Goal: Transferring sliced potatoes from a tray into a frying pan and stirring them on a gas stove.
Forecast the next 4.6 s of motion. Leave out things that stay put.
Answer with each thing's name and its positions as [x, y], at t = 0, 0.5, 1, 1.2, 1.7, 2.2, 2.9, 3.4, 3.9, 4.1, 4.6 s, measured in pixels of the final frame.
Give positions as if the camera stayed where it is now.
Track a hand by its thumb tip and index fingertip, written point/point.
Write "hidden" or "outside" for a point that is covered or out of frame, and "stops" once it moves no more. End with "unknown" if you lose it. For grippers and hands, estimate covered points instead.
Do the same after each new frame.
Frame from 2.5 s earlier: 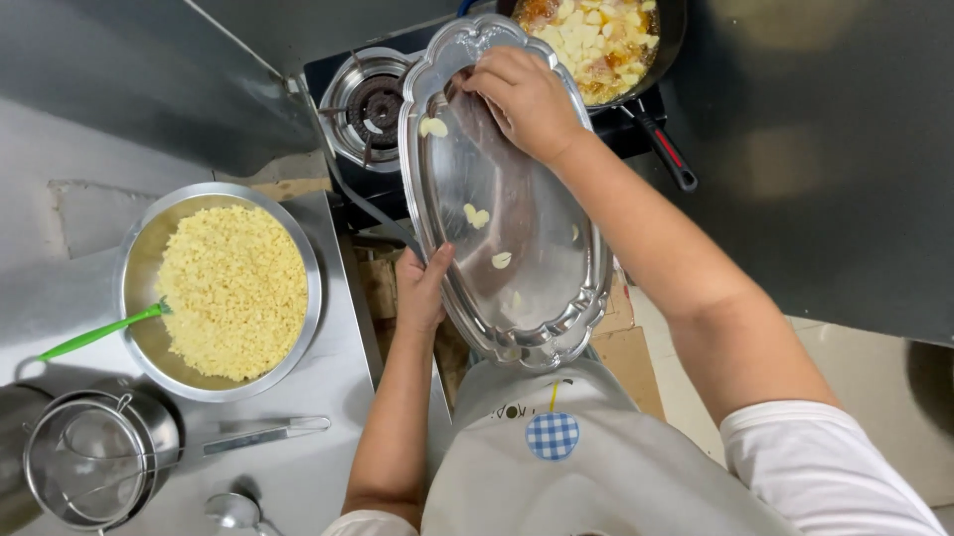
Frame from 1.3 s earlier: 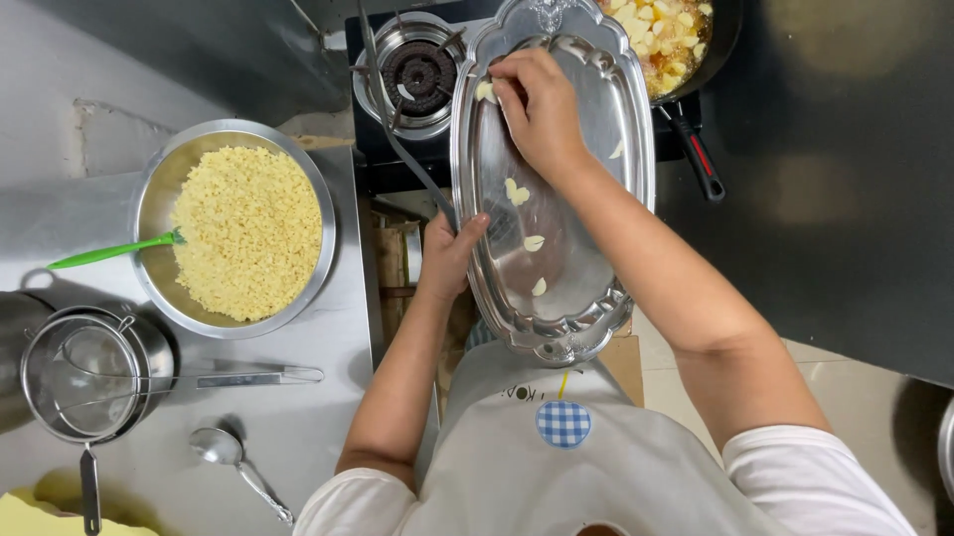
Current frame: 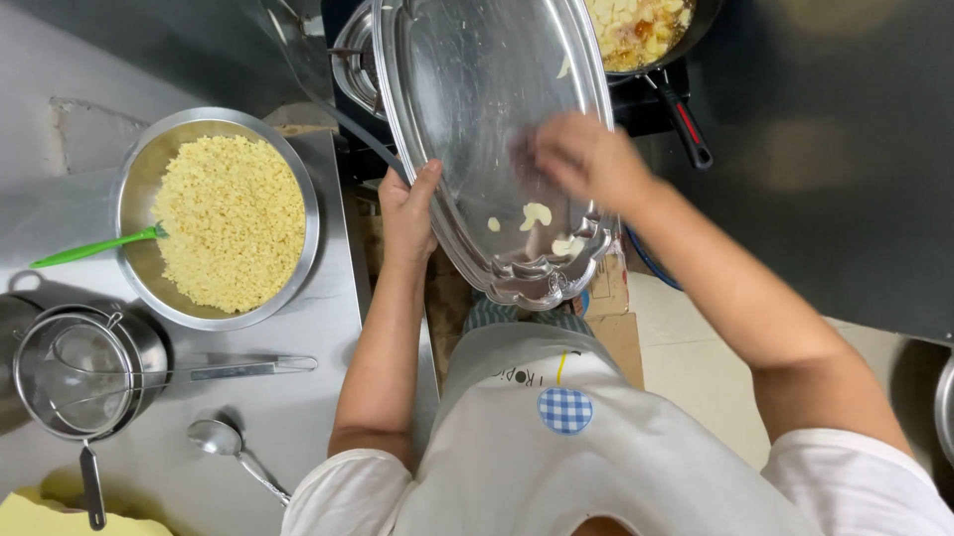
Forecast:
oval silver serving tray: [495, 119] [464, 107] [463, 102] [474, 101] [476, 99] [468, 98] [483, 122] [492, 106] [479, 96] [476, 94] [454, 53]
dark slotted spatula: [325, 104] [276, 109] [281, 106] [290, 106] [296, 98] [289, 95] [312, 83] [324, 80] [304, 66] [298, 68] [263, 64]
handful of potato slices: [537, 216] [523, 201] [534, 189] [531, 181] [557, 200] [557, 214] [586, 148] [611, 92] outside hidden hidden
left hand: [435, 159]/[430, 147] [413, 162]/[407, 155] [420, 150]/[411, 137] [421, 144]/[411, 131] [424, 140]/[416, 133] [415, 134]/[406, 124] [428, 136]/[421, 139] [436, 126]/[430, 123] [424, 119]/[420, 112] [421, 114]/[414, 110] [400, 101]/[393, 93]
right hand: [538, 158]/[535, 152] [565, 164]/[558, 160] [569, 122]/[555, 111] [538, 163]/[527, 162] [545, 199]/[543, 198] [558, 230]/[552, 209] [552, 240]/[549, 241] [618, 78]/[612, 74] outside outside [540, 194]/[531, 190]

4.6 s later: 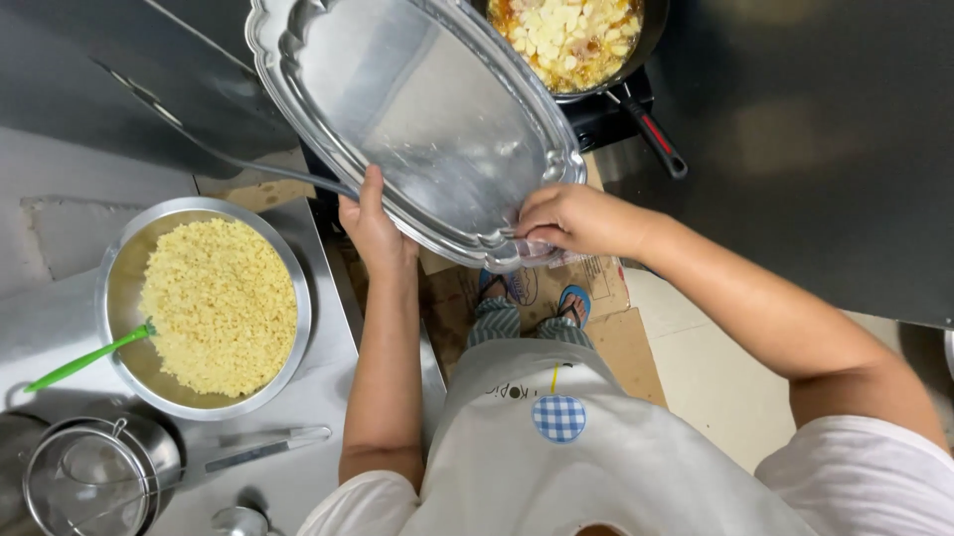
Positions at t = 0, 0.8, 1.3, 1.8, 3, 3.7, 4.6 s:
oval silver serving tray: [417, 107] [360, 327] [372, 494] [362, 494] [337, 470] [282, 467] [282, 467]
dark slotted spatula: [231, 161] [235, 533] outside outside [216, 528] [250, 527] [545, 100]
left hand: [372, 170]/[365, 161] [369, 428]/[360, 422] outside outside outside outside [517, 165]/[516, 147]
right hand: [526, 241]/[517, 238] [574, 29]/outside [495, 402]/[454, 374] [456, 431]/[423, 392] [425, 400]/[396, 368] [416, 396]/[390, 376] [647, 138]/[659, 114]

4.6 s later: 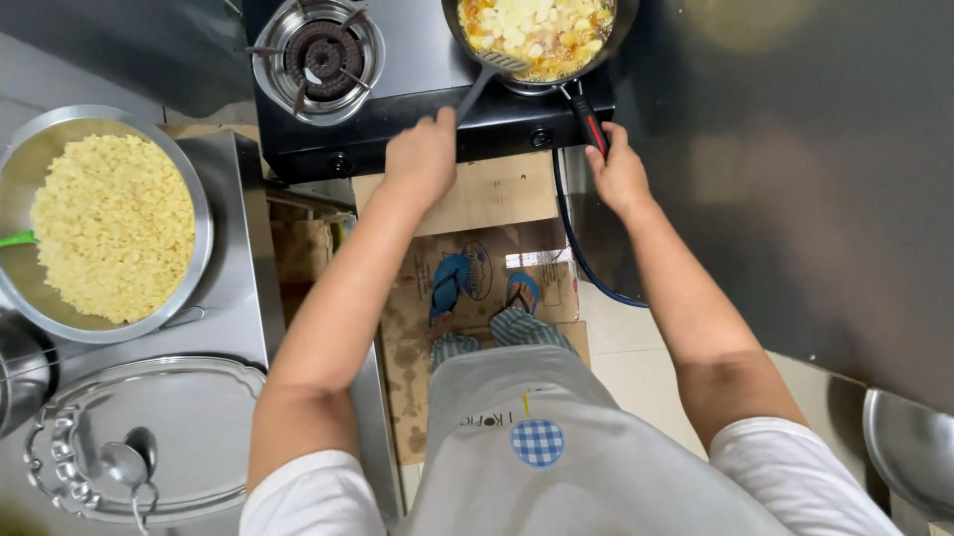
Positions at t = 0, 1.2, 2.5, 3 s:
dark slotted spatula: [480, 83] outside [483, 51] [505, 19]
left hand: [444, 145]/[447, 126] [490, 36]/[501, 15] [445, 77]/[449, 82] [473, 77]/[474, 66]

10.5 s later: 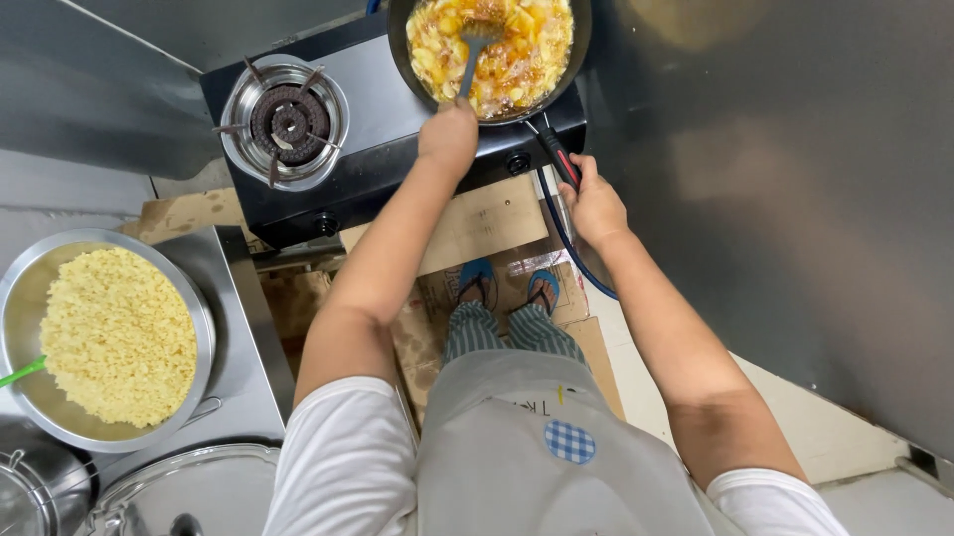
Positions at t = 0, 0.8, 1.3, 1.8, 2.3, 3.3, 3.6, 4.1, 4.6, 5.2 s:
dark slotted spatula: [473, 60] [445, 116] [468, 83] [460, 82] [460, 80] [466, 82] [494, 80] [494, 76] [483, 70] [396, 45]
left hand: [460, 120]/[457, 110] [416, 158]/[420, 165] [453, 150]/[455, 128] [453, 139]/[451, 129] [457, 138]/[453, 134] [465, 137]/[459, 136] [479, 130]/[474, 126] [481, 131]/[477, 123] [462, 120]/[464, 115] [384, 92]/[386, 81]

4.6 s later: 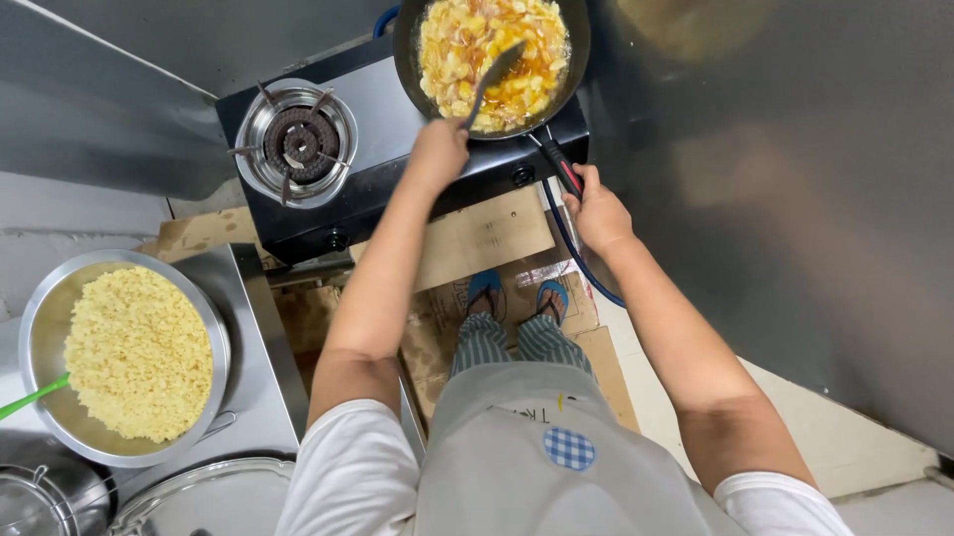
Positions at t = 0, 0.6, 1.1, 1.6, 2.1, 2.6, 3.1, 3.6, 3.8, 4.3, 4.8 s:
dark slotted spatula: [484, 85] [399, 64] [453, 91] [405, 76] [465, 95] [481, 122] [476, 102] [474, 100] [486, 77] stops
left hand: [465, 134]/[468, 128] [389, 109]/[391, 98] [428, 132]/[438, 128] [403, 120]/[403, 114] [438, 136]/[447, 130] [463, 177]/[467, 158] [477, 153]/[471, 150] [477, 150]/[473, 153] [487, 128]/[480, 130] stops

